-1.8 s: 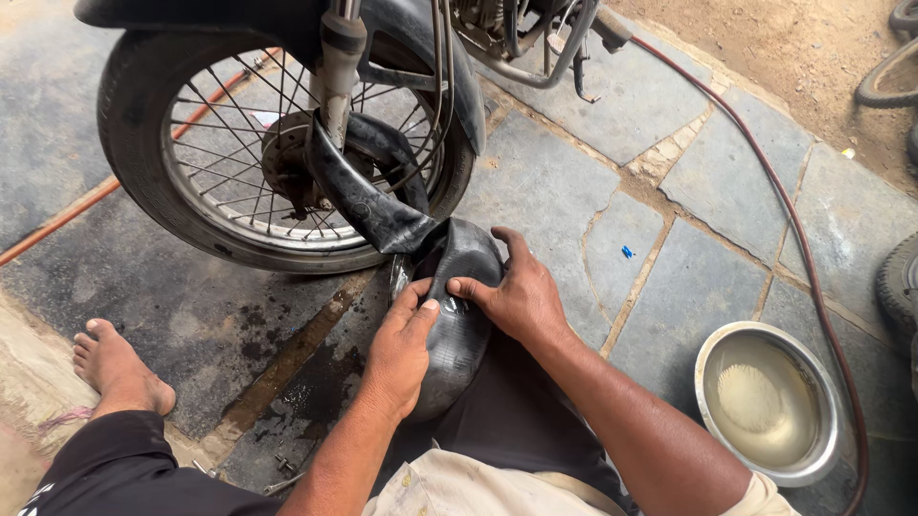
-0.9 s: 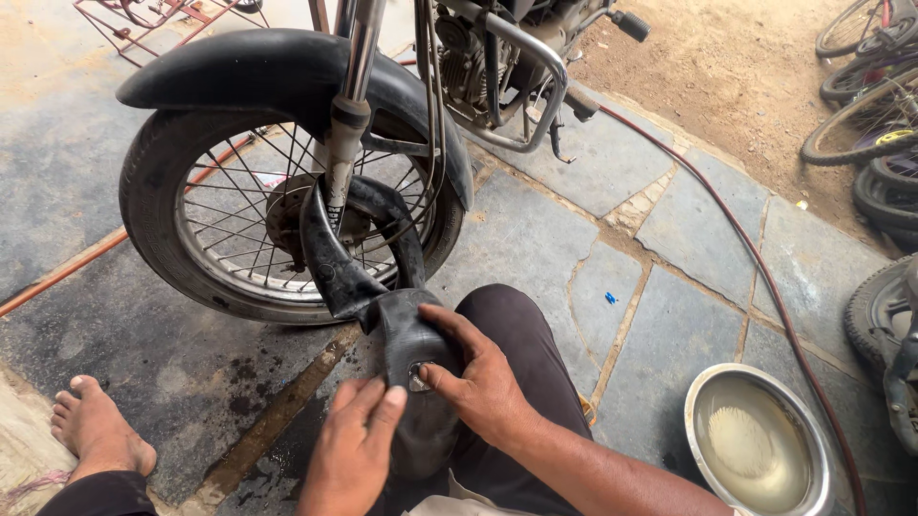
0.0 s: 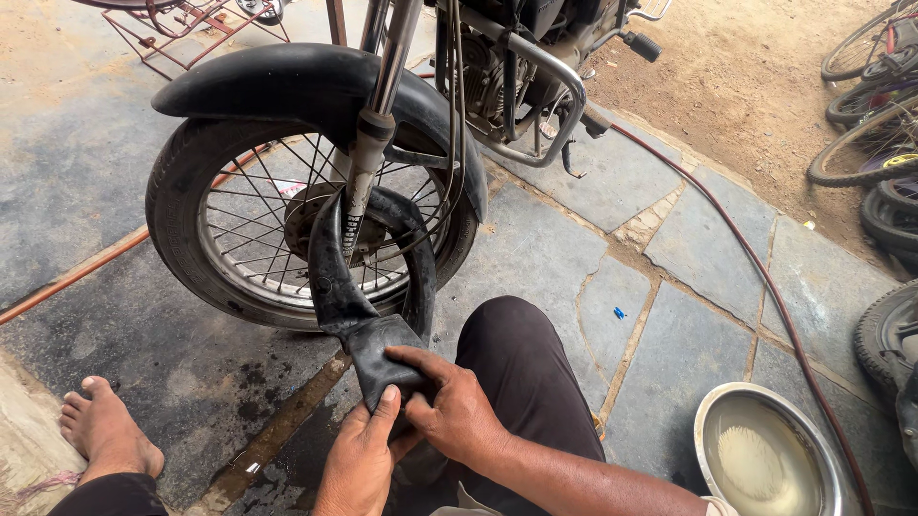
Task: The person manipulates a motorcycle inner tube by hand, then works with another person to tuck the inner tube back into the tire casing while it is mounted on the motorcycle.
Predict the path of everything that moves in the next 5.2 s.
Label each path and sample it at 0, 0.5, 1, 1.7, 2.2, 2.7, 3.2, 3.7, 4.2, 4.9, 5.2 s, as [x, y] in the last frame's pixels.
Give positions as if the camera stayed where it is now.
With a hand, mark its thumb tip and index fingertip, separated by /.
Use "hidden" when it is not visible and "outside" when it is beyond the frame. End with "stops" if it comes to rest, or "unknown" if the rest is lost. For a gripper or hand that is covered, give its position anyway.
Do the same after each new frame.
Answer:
right hand: [411, 401]/[389, 350] [402, 410]/[385, 354] [412, 408]/[387, 353] [403, 397]/[386, 356] [413, 391]/[403, 332] [407, 412]/[394, 397] [402, 409]/[394, 408] [395, 420]/[386, 411] [391, 427]/[383, 413] [393, 404]/[395, 397] [400, 401]/[394, 396]

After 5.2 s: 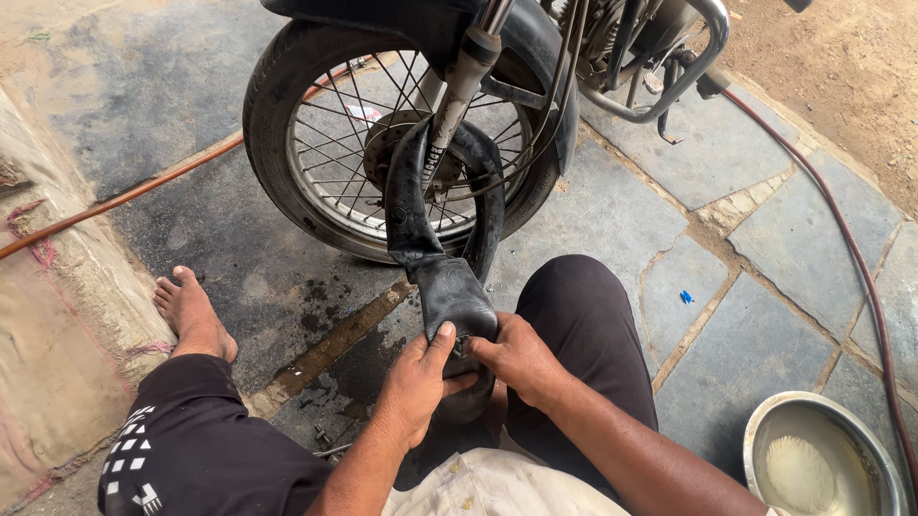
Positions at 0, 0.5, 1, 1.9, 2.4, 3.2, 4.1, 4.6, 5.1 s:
left hand: [445, 324]/[468, 332] [449, 327]/[471, 333] [453, 331]/[462, 345] [438, 343]/[440, 340] [438, 345]/[449, 340] [441, 339]/[458, 331] [440, 341]/[459, 332] [439, 343]/[455, 330] [443, 345]/[461, 339]

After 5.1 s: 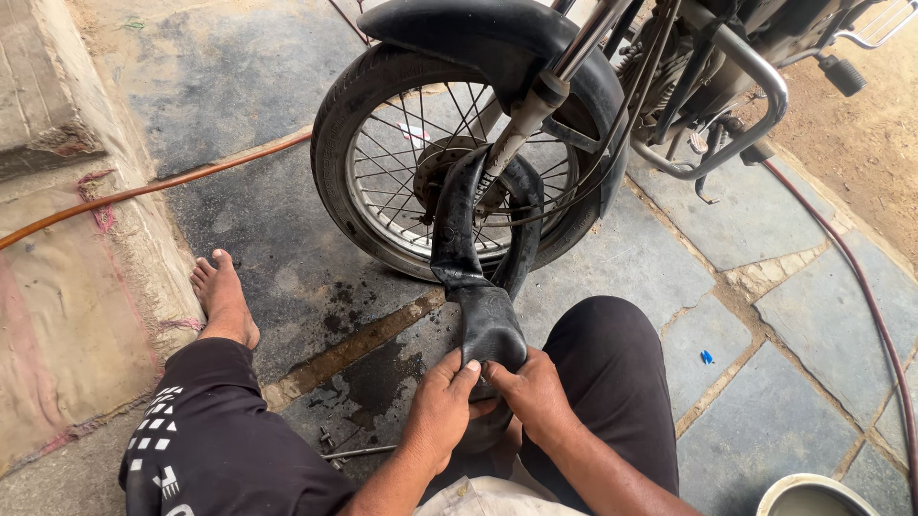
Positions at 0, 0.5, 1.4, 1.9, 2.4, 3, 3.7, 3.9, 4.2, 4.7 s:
black rubber inner tube: [478, 294] [474, 298] [480, 289] [470, 287] [475, 289] [473, 288] [429, 277] [479, 273] [604, 238] [585, 284]
left hand: [473, 363]/[491, 359] [472, 362]/[487, 357] [473, 357]/[488, 349] [466, 352]/[483, 341] [468, 354]/[484, 346] [468, 357]/[484, 346] [387, 348]/[404, 327] [515, 374]/[521, 366] [653, 397]/[661, 385] [376, 263]/[374, 256]
right hand: [488, 367]/[486, 366] [494, 371]/[490, 367] [490, 362]/[488, 359] [497, 363]/[488, 357] [490, 375]/[482, 366] [481, 372]/[474, 368] [481, 482]/[480, 427] [703, 379]/[685, 324] outside [621, 317]/[619, 277]

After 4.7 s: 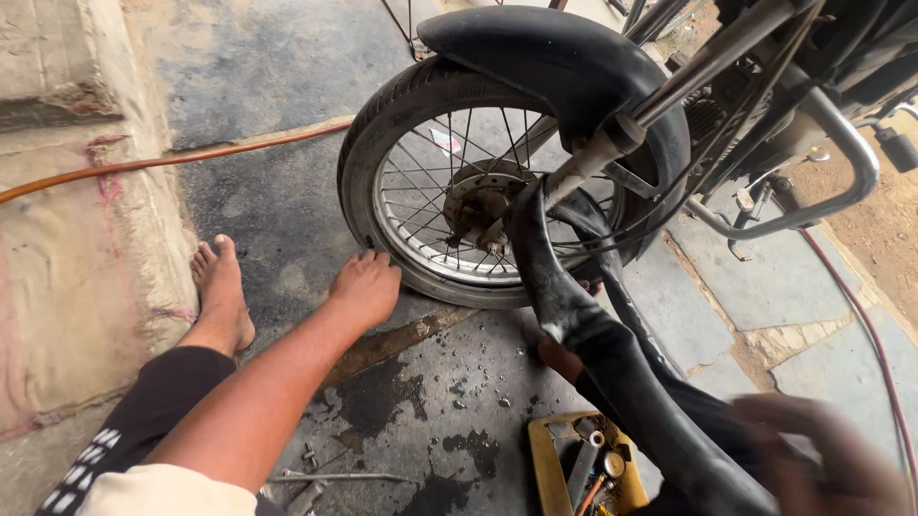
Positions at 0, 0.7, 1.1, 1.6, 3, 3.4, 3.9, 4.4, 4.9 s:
spoked motorcycle wheel with tire: [480, 189] [454, 188] [447, 188] [435, 191] [458, 183] [454, 183] [453, 176] [455, 180] [451, 192]
left hand: [390, 294]/[388, 284] [391, 261]/[390, 239] [408, 255]/[396, 245] [410, 269]/[401, 264] [418, 264]/[396, 252] [419, 261]/[396, 250] [417, 261]/[395, 252] [417, 262]/[398, 252] [406, 274]/[404, 251]
right hand: [676, 437]/[679, 389] [468, 284]/[469, 269] [468, 276]/[469, 267] [432, 284]/[430, 276] [414, 289]/[417, 276] [432, 290]/[424, 277] [410, 292]/[403, 270] stops

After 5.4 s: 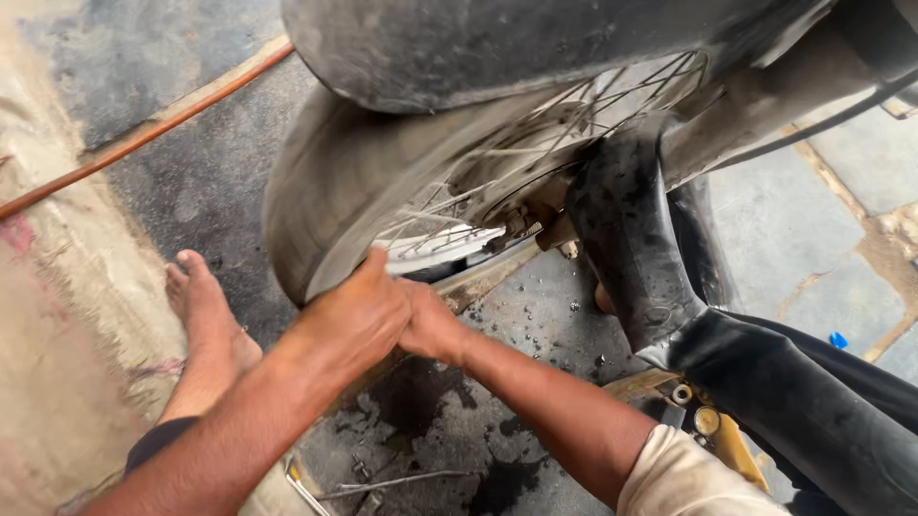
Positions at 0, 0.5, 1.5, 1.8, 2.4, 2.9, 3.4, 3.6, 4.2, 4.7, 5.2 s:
spoked motorcycle wheel with tire: [448, 193] [435, 198] [429, 186] [425, 173] [432, 185] [439, 201] [448, 199] [438, 157] [431, 193] [421, 198] [425, 187]
left hand: [394, 325]/[386, 309] [373, 311]/[344, 301] [367, 296]/[334, 299] [352, 290]/[334, 270] [365, 301]/[348, 292] [421, 297]/[397, 291] [417, 335]/[396, 330] [446, 340]/[399, 333] [408, 304]/[403, 310] [403, 305]/[369, 304] [403, 306]/[367, 306]
right hand: [381, 327]/[375, 304] [432, 308]/[431, 295] [391, 323]/[390, 305] [446, 290]/[443, 268] [486, 297]/[484, 265] [481, 284]/[486, 271] [435, 318]/[438, 303] [452, 298]/[456, 280] [448, 318]/[451, 296] [433, 323]/[424, 287] [480, 283]/[479, 275]

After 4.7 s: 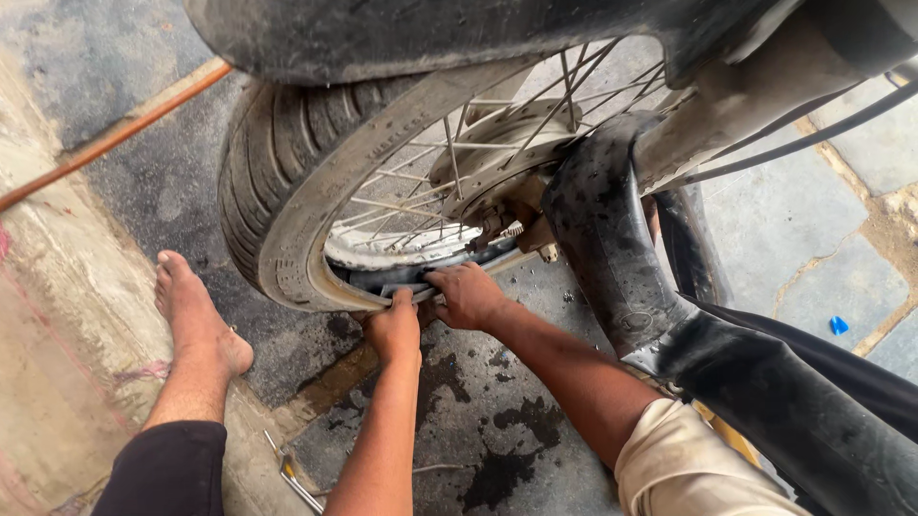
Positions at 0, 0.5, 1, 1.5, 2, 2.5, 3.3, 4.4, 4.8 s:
spoked motorcycle wheel with tire: [423, 179] [427, 168] [430, 164] [436, 174] [430, 177] [428, 181] [449, 172] [442, 189] [424, 203]
left hand: [404, 291]/[370, 290] [404, 291]/[368, 291] [406, 286]/[382, 292] [409, 286]/[389, 295] [401, 276]/[364, 306] [395, 313]/[387, 297] [358, 315]/[357, 281] [401, 316]/[361, 302] [385, 313]/[358, 309]
right hand: [436, 309]/[426, 272] [484, 268]/[483, 260] [489, 275]/[494, 261] [438, 303]/[447, 282] [410, 310]/[407, 291] [417, 312]/[410, 290] [396, 317]/[395, 296] [445, 298]/[442, 282] [432, 306]/[426, 281]

